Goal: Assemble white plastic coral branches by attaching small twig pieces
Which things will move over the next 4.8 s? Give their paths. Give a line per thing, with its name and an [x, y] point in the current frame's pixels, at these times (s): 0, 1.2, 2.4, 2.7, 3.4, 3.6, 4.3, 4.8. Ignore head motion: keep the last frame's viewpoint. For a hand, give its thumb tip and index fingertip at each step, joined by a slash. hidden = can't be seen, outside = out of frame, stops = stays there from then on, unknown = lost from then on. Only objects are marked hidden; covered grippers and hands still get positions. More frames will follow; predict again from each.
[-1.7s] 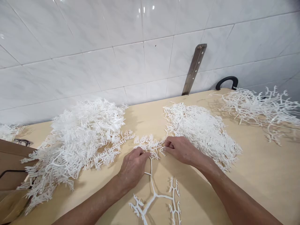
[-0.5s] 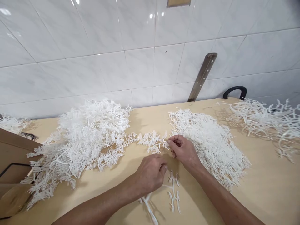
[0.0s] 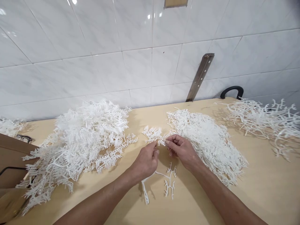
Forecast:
white plastic coral branch: [157, 159] [162, 164] [157, 152] [154, 149] [151, 146] [151, 145] [152, 143] [153, 143]
left hand: [160, 152]/[161, 155] [159, 142]/[166, 147] [165, 137]/[166, 141] [165, 139]/[164, 148] [161, 138]/[160, 147] [160, 138]/[159, 146] [161, 136]/[157, 144] [162, 137]/[159, 145]
right hand: [165, 141]/[167, 142] [165, 145]/[162, 143] [172, 141]/[171, 148] [169, 142]/[170, 149] [164, 138]/[165, 145] [163, 136]/[165, 144] [166, 139]/[164, 142] [165, 140]/[166, 143]

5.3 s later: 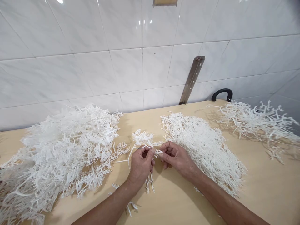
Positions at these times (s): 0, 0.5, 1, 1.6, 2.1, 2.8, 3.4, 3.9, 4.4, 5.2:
right hand: [160, 153]/[161, 152] [161, 150]/[161, 154] [161, 153]/[161, 156] [166, 145]/[168, 149] [163, 147]/[161, 155] [160, 151]/[160, 154] [160, 152]/[161, 157] [159, 153]/[161, 159] [162, 155]/[164, 155] [158, 151]/[158, 155]

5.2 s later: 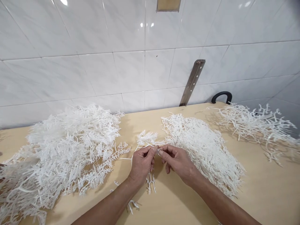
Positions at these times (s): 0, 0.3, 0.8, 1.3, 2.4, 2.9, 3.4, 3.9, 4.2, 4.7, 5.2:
white plastic coral branch: [147, 154] [147, 155] [148, 156] [146, 154] [152, 159] [152, 158] [150, 159] [150, 159] [150, 159] [149, 157] [147, 154]
left hand: [158, 147]/[156, 160] [158, 148]/[155, 160] [158, 149]/[153, 161] [156, 146]/[153, 158] [158, 149]/[160, 157] [159, 148]/[158, 155] [162, 150]/[157, 160] [159, 147]/[156, 156] [159, 147]/[154, 158] [157, 147]/[154, 157] [160, 153]/[159, 159]
right hand: [159, 151]/[159, 155] [160, 151]/[161, 156] [160, 152]/[162, 157] [180, 142]/[179, 141] [160, 150]/[161, 156] [160, 155]/[164, 164] [164, 158]/[168, 159] [159, 154]/[160, 158] [159, 153]/[161, 159] [159, 152]/[161, 159] [159, 157]/[162, 162]

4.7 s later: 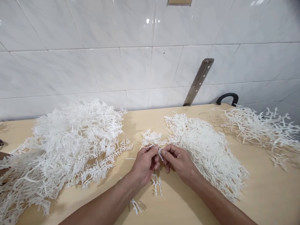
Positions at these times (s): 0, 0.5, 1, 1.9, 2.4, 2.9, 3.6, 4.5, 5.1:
left hand: [161, 145]/[157, 155] [163, 151]/[162, 158] [164, 147]/[158, 157] [161, 146]/[155, 158] [163, 145]/[155, 156] [162, 145]/[154, 156] [163, 148]/[157, 157] [162, 146]/[156, 156] [168, 154]/[163, 160]
right hand: [162, 150]/[163, 158] [162, 155]/[164, 160] [163, 153]/[163, 157] [168, 147]/[170, 149] [162, 151]/[161, 155] [161, 151]/[163, 158] [177, 141]/[178, 143] [161, 151]/[161, 158] [170, 146]/[172, 148]

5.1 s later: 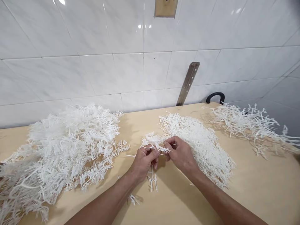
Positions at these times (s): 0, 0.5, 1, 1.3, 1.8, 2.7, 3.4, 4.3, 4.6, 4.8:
right hand: [165, 144]/[166, 145] [171, 137]/[170, 141] [161, 149]/[162, 155] [162, 145]/[164, 154] [160, 147]/[162, 154] [159, 149]/[159, 152] [163, 153]/[162, 151] [164, 150]/[162, 153] [173, 141]/[172, 143] [168, 145]/[167, 148]

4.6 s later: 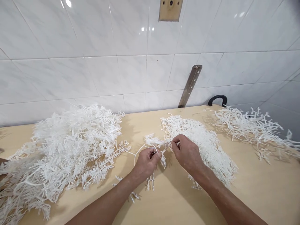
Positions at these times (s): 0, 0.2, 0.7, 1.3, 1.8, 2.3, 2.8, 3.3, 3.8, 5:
white plastic coral branch: [149, 154] [149, 155] [148, 155] [148, 155] [149, 155] [142, 151] [145, 153] [146, 154] stops
left hand: [163, 153]/[160, 160] [163, 151]/[158, 159] [161, 153]/[159, 158] [161, 154]/[160, 159] [162, 154]/[159, 160] [151, 143]/[148, 152] [155, 147]/[154, 153] [158, 151]/[158, 157] [157, 151]/[154, 159] [157, 154]/[155, 159]
right hand: [174, 143]/[174, 145] [170, 147]/[169, 149] [162, 151]/[161, 154] [164, 154]/[163, 157] [176, 142]/[175, 144] [162, 155]/[161, 162] [167, 146]/[164, 146] [162, 152]/[160, 155] [163, 153]/[163, 158] [163, 155]/[163, 157]

